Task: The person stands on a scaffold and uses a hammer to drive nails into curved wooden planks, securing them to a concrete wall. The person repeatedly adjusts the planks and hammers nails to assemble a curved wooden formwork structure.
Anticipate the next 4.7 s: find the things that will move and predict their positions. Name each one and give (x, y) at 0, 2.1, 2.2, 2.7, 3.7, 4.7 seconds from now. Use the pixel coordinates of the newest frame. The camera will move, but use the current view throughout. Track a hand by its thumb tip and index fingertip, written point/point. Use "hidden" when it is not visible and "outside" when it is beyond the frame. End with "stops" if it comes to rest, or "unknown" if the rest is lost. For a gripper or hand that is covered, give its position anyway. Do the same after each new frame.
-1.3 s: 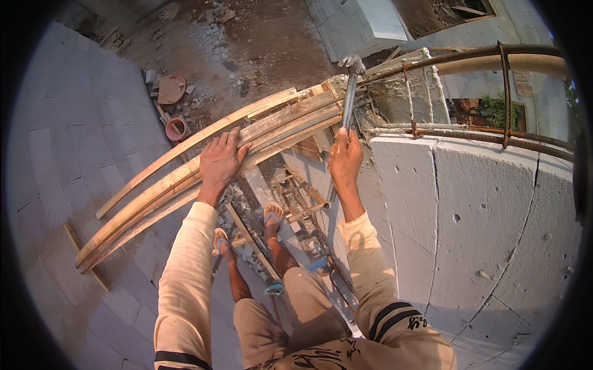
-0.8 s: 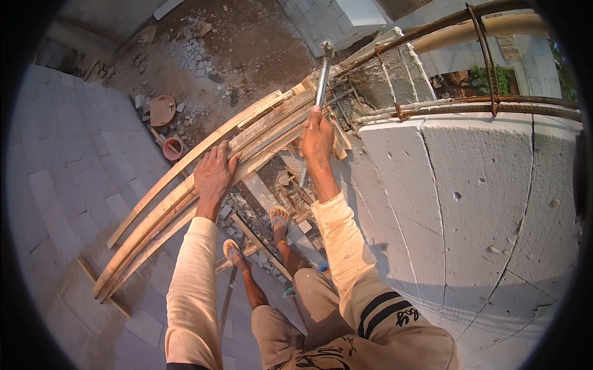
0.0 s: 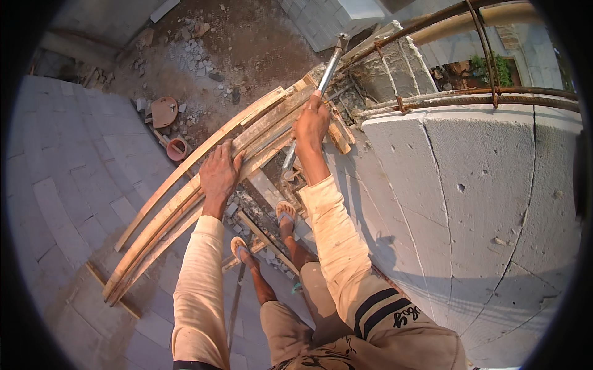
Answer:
metal-handled claw hammer: (318, 92) (356, 113) (360, 114) (359, 118) (363, 116) (358, 113)
right hand: (318, 93)/(300, 111) (350, 115)/(347, 129) (353, 116)/(348, 130) stops

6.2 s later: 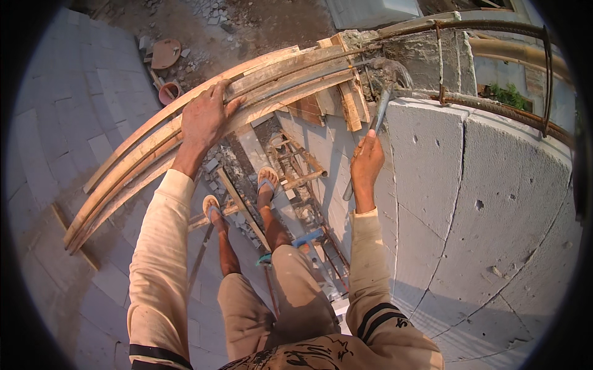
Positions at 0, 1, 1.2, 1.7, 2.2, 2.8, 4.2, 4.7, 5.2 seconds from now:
metal-handled claw hammer: (373, 129) (373, 102) (378, 92) (379, 96) (379, 91) (377, 90) (290, 233) (276, 232) hidden
left hand: (241, 99)/(225, 84) (241, 96)/(221, 87) (240, 95)/(221, 90) (242, 95)/(222, 89) (240, 96)/(222, 88) (244, 94)/(223, 85) (210, 127)/(202, 109) (165, 171)/(154, 158) (171, 156)/(157, 148)
right hand: (371, 131)/(358, 147) (370, 104)/(359, 118) (374, 94)/(364, 107) (377, 93)/(365, 107) (375, 94)/(366, 109) (377, 89)/(371, 106) (288, 240)/(289, 243) (271, 241)/(270, 244) (282, 245)/(281, 246)

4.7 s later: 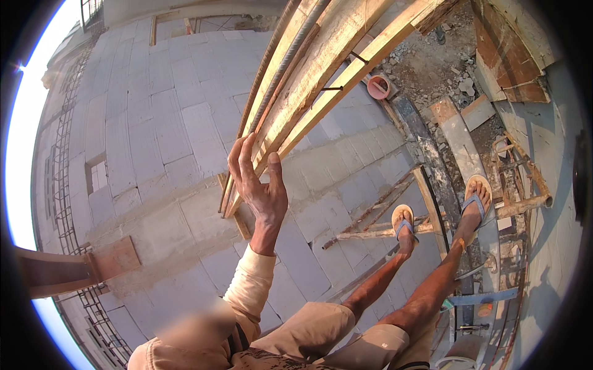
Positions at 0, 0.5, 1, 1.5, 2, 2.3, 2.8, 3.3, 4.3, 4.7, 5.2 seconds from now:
left hand: (276, 154)/(253, 135) (284, 134)/(264, 123) (289, 134)/(275, 131) (274, 135)/(259, 128) (297, 102)/(286, 84) (297, 102)/(288, 86) (301, 103)/(292, 90) (303, 102)/(299, 97) (312, 104)/(305, 98) (310, 101)/(307, 96) (313, 96)/(315, 89)
right hand: (457, 284)/(454, 286) (464, 295)/(462, 295) (474, 314)/(478, 313) (466, 306)/(468, 304) (495, 310)/(496, 307) (493, 311)/(494, 306) (571, 222)/(570, 214) unknown

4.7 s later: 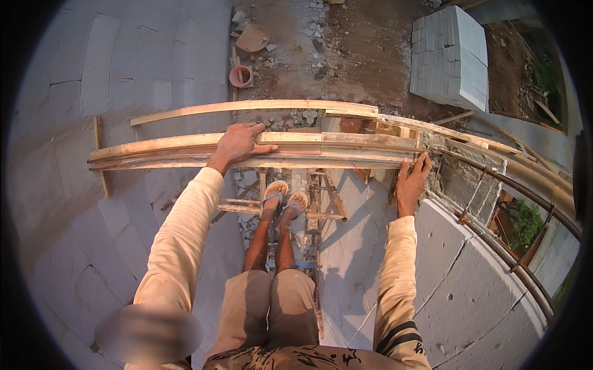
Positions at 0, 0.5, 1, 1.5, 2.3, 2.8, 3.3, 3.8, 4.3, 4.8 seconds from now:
long rusty brown rebar rod: (287, 143) (287, 143) (287, 143) (287, 143) (303, 144) (313, 150) (314, 159) (316, 164) (315, 165) (275, 158)
left hand: (276, 150)/(260, 130) (280, 150)/(267, 129) (272, 149)/(262, 127) (270, 147)/(257, 128) (296, 154)/(294, 137) (307, 156)/(301, 147) (306, 164)/(299, 155) (307, 170)/(300, 159) (308, 172)/(303, 162) (336, 174)/(326, 168)
right hand: (408, 160)/(425, 153) (410, 158)/(426, 150) (405, 159)/(423, 153) (404, 159)/(421, 153) (464, 193)/(484, 183) (456, 199)/(480, 177) (458, 198)/(482, 177) (460, 194)/(484, 181) (459, 193)/(484, 180) (402, 172)/(406, 161)

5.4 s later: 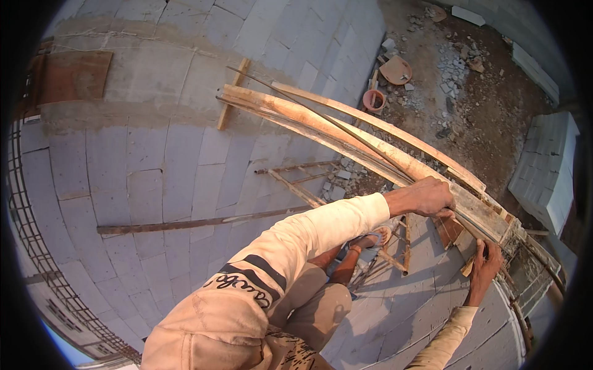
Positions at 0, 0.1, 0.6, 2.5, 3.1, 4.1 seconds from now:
long rusty brown rebar rod: (400, 171) (399, 171) (402, 211) (397, 163) (405, 133) (387, 140)
left hand: (451, 219)/(443, 209) (448, 220)/(439, 210) (436, 236)/(430, 229) (398, 171)/(389, 165) (409, 138)/(399, 134) (392, 143)/(384, 138)
right hand: (481, 242)/(485, 245) (478, 242)/(481, 246) (466, 256)/(473, 258) (542, 215)/(554, 213) (527, 196)/(535, 209) (508, 200)/(516, 210)

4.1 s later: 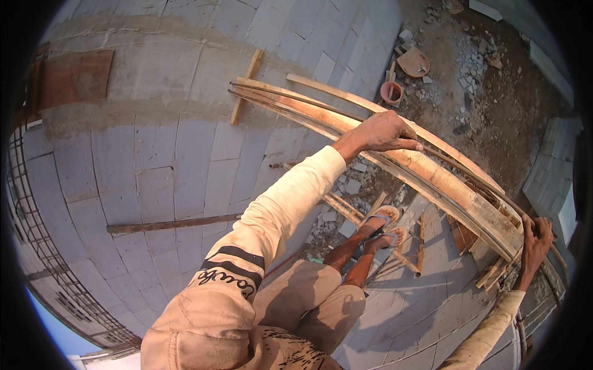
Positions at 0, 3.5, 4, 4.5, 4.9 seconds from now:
long rusty brown rebar rod: (412, 143) (409, 144) (467, 191) stops
left hand: (419, 150)/(410, 143) (407, 147)/(397, 141) (391, 147)/(381, 144) (414, 165)/(416, 147) (470, 184)/(463, 175)

